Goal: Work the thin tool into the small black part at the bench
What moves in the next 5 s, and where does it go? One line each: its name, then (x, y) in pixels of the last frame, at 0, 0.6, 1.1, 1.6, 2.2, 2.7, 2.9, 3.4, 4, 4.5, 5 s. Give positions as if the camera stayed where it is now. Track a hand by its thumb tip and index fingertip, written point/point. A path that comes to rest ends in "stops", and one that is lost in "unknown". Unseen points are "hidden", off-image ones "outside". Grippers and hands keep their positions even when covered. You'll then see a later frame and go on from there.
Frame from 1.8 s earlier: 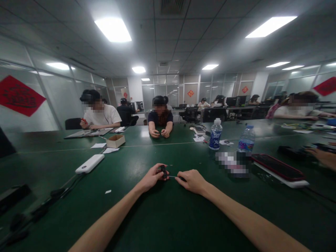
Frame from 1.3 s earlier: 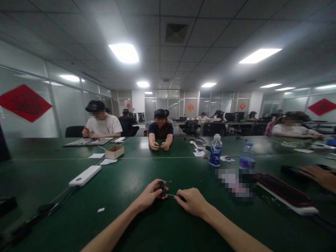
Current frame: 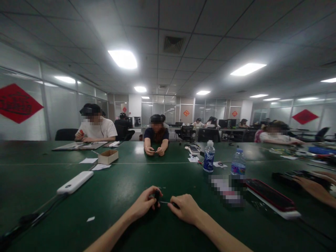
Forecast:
left hand: (157, 202)/(161, 194) (158, 202)/(162, 195) (161, 199)/(162, 187) (159, 199)/(162, 188) (160, 202)/(161, 193) (160, 201)/(160, 194) (160, 200)/(160, 192) (158, 198)/(159, 191) (160, 201)/(161, 193) stops

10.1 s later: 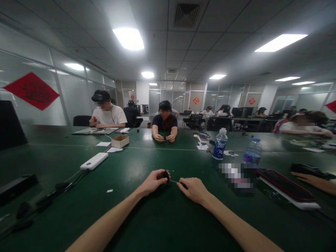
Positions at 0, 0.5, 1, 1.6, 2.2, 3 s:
thin metal screwdriver: (177, 182) (176, 184) (177, 185) (177, 182) (201, 160) (202, 168)
left hand: (170, 180)/(171, 175) (169, 181)/(172, 179) (170, 182)/(172, 181) (170, 177)/(170, 178) (171, 177)/(171, 177) (169, 175)/(164, 184)
right hand: (179, 183)/(181, 187) (178, 186)/(181, 189) (178, 186)/(181, 190) (178, 183)/(181, 187) (202, 160)/(199, 164) (200, 170)/(202, 171)

